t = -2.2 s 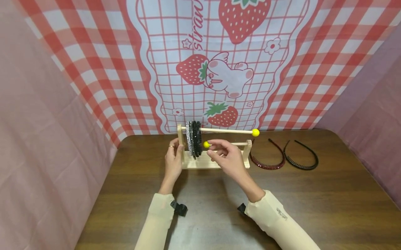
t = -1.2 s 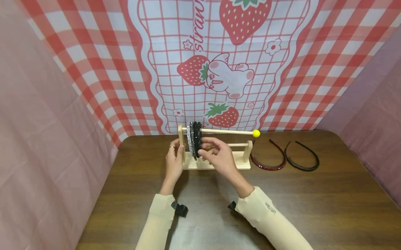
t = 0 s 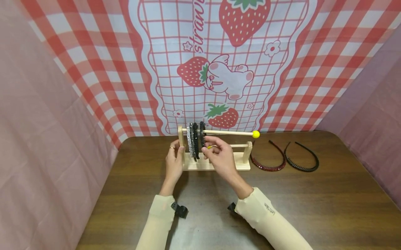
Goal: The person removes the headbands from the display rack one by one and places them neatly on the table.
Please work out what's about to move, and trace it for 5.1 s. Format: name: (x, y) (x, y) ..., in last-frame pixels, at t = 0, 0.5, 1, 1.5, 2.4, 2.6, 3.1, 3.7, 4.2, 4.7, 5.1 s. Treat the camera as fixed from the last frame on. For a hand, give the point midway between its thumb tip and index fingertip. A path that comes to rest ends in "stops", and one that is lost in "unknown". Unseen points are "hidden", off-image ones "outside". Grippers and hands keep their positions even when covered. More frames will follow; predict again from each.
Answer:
black beaded headband: (203, 138) (205, 137) (208, 135) (215, 131) (232, 128) (236, 127) (250, 125) (263, 125) (275, 129) (284, 130) (295, 132)
right hand: (206, 144) (212, 139) (217, 137) (225, 133) (241, 132) (246, 131) (260, 128) (273, 128) (282, 130) (286, 135) (296, 138)

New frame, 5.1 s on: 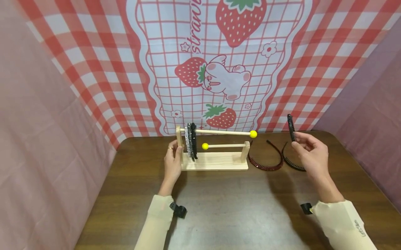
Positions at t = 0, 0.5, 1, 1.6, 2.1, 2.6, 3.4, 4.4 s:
black beaded headband: (292, 131) (304, 135) (315, 137) (328, 146) (332, 155) (335, 160) (332, 158) (331, 157)
right hand: (293, 138) (306, 142) (318, 146) (335, 157) (345, 166) (350, 171) (349, 169) (352, 158)

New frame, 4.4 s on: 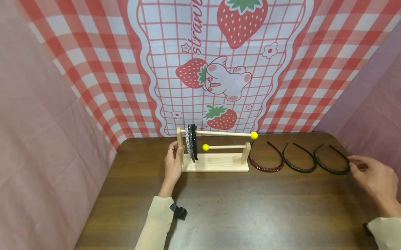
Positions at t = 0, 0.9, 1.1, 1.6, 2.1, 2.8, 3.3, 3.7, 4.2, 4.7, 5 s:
right hand: (354, 160) (330, 147) (321, 147) (299, 148) (274, 150) (244, 149) (224, 147) (213, 147) (204, 147) (198, 143) (199, 143)

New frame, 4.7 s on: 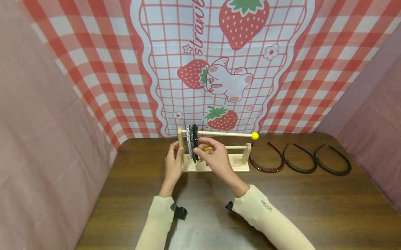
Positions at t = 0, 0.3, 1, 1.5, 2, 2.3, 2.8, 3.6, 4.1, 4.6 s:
black toothed headband: (195, 142) (196, 142) (200, 142) (204, 138) (205, 133) (209, 130) (220, 128) (242, 126) (253, 125) (262, 124)
right hand: (199, 144) (199, 144) (203, 142) (208, 137) (214, 133) (218, 131) (230, 128) (253, 126) (265, 125) (276, 124)

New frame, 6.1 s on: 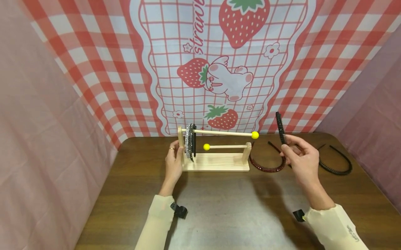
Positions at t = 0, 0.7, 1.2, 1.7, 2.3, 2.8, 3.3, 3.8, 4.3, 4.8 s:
black toothed headband: (281, 133) (285, 144) (277, 160) (276, 171) (275, 188) (275, 196) stops
right hand: (285, 140) (290, 158) (290, 176) (292, 188) (294, 204) (295, 210) (294, 209) (294, 201) (297, 195) (298, 185)

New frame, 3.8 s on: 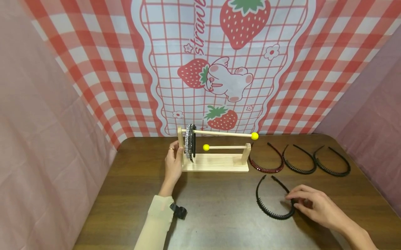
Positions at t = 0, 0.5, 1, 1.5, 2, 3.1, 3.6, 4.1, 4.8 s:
right hand: (293, 202) (296, 195) (297, 186) (281, 180) (261, 172) (214, 156) (204, 153) (198, 147) (194, 145)

